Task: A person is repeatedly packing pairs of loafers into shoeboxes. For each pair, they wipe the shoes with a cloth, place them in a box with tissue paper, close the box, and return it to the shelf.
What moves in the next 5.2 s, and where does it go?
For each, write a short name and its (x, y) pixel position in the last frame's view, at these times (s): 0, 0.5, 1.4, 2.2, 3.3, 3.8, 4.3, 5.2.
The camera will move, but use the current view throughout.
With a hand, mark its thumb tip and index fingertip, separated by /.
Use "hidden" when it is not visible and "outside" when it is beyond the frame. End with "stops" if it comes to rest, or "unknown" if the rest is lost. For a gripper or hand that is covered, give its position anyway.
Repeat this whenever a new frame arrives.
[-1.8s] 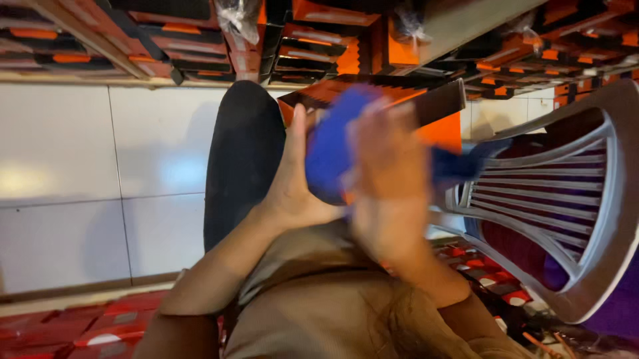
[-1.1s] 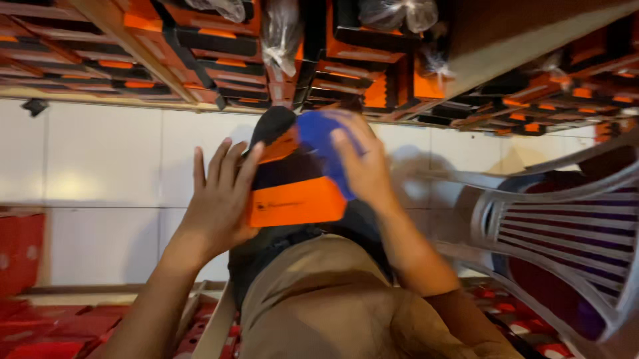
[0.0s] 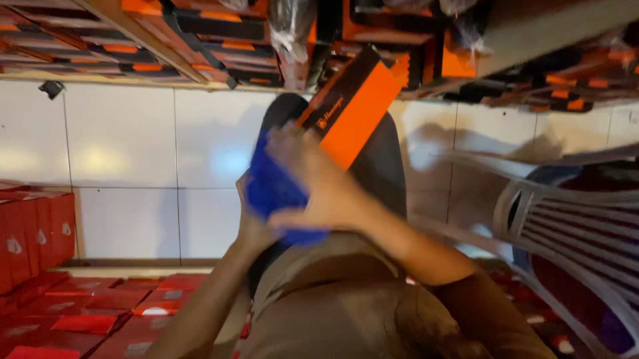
orange and black shoebox: (334, 125) (341, 136) (352, 141) (350, 162) (338, 156) (340, 155) (345, 149) (345, 149)
blue cloth: (280, 189) (312, 209) (351, 167) (425, 177) (430, 192) (432, 196) (378, 239) (369, 226)
black loafer: hidden hidden hidden hidden (409, 167) (409, 167) (409, 167) (388, 184)
white tissue paper wrap: hidden hidden hidden hidden (348, 171) (348, 171) (335, 165) (351, 169)
left hand: (295, 220)/(264, 178) (292, 218)/(264, 181) (286, 221)/(305, 205) (298, 246)/(290, 190) (243, 118)/(241, 109) (350, 173)/(359, 149) (380, 195)/(397, 187) (368, 213)/(364, 208)
right hand: (274, 213)/(279, 142) (314, 257)/(296, 222) (294, 192)/(283, 165) (437, 123)/(420, 127) (424, 198)/(428, 187) (418, 194)/(429, 196) (385, 264)/(377, 246) (392, 205)/(396, 194)

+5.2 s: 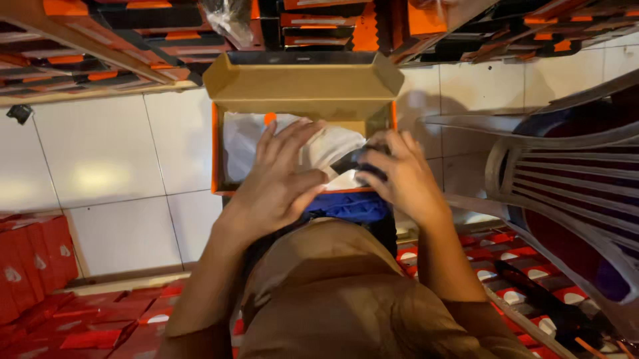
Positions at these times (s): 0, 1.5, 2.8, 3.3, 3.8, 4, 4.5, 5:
black loafer: (357, 160) (447, 163) (509, 176) (510, 161) (362, 111) (318, 106) (252, 110) (270, 117)
white tissue paper wrap: (300, 150) (344, 144) (313, 166) (294, 148) (295, 170) (309, 156) stops
left hand: (328, 193)/(324, 188) (232, 158)/(248, 145) (304, 166)/(313, 167) (316, 181)/(299, 189) (343, 185)/(325, 167) (309, 175)/(269, 107) (261, 129)/(209, 105) (285, 136)/(209, 97)
right hand: (362, 181)/(365, 169) (483, 163)/(483, 157) (548, 220)/(592, 176) (637, 186)/(608, 174) (491, 138)/(482, 136) (422, 181)/(414, 190) (369, 221)/(377, 190) (356, 220)/(378, 199)

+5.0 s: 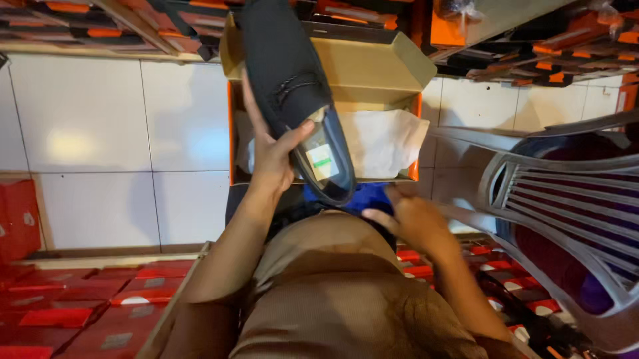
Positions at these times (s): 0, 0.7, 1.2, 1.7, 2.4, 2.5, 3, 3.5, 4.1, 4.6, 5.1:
blue cloth: (359, 199) (420, 170) (308, 166) (340, 62) (326, 121) (383, 54) (342, 106) (420, 60) (476, 98) (337, 190) (321, 60)
black loafer: (298, 105) (312, 130) (291, 116) (294, 138) (291, 158) (312, 143) (331, 159) (349, 173) (331, 102) (274, 127) (304, 154)
left hand: (316, 125)/(238, 74) (299, 132)/(287, 92) (300, 121)/(266, 89) (307, 141)/(277, 103) (327, 118)/(303, 85) (314, 161)/(300, 106) (322, 174)/(315, 111) (349, 181)/(347, 118) (207, 144)/(284, 102) (253, 102)/(280, 102) (295, 134)/(304, 130)
right hand: (366, 218)/(386, 201) (436, 206)/(438, 133) (303, 182)/(323, 146) (345, 44)/(362, 40) (338, 126)/(360, 93) (387, 33)/(404, 34) (327, 127)/(338, 111) (430, 53)/(431, 55) (438, 99)/(488, 89) (338, 206)/(334, 174) (325, 61)/(336, 36)

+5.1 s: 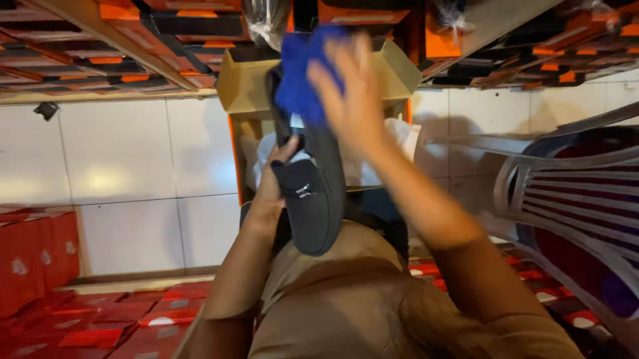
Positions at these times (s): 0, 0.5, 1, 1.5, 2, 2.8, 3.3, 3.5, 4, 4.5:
blue cloth: (310, 75) (333, 148) (324, 184) (367, 67) (345, 187) (357, 48) (366, 213) (352, 200) stops
black loafer: (308, 165) (309, 148) (297, 146) (320, 175) (288, 117) (321, 162) (283, 104) (289, 97) (401, 85) (555, 105)
white tissue paper wrap: (344, 160) (344, 160) (344, 160) (344, 160) (344, 160) (344, 160) (344, 160) (344, 160) (344, 160) (333, 124)
left hand: (297, 146)/(307, 142) (302, 128)/(310, 129) (291, 131)/(303, 136) (319, 152)/(326, 137) (258, 99)/(260, 81) (322, 146)/(320, 131) (260, 88)/(256, 78) (257, 79)/(264, 78) (379, 106)/(363, 76) (420, 141)/(406, 125)
right hand: (315, 77)/(324, 54) (337, 151)/(347, 136) (324, 191)/(334, 174) (383, 61)/(391, 53) (343, 200)/(353, 182) (350, 52)/(368, 37) (364, 229)/(360, 209) (371, 219)/(361, 187) (445, 167)/(517, 107) (604, 176)/outside

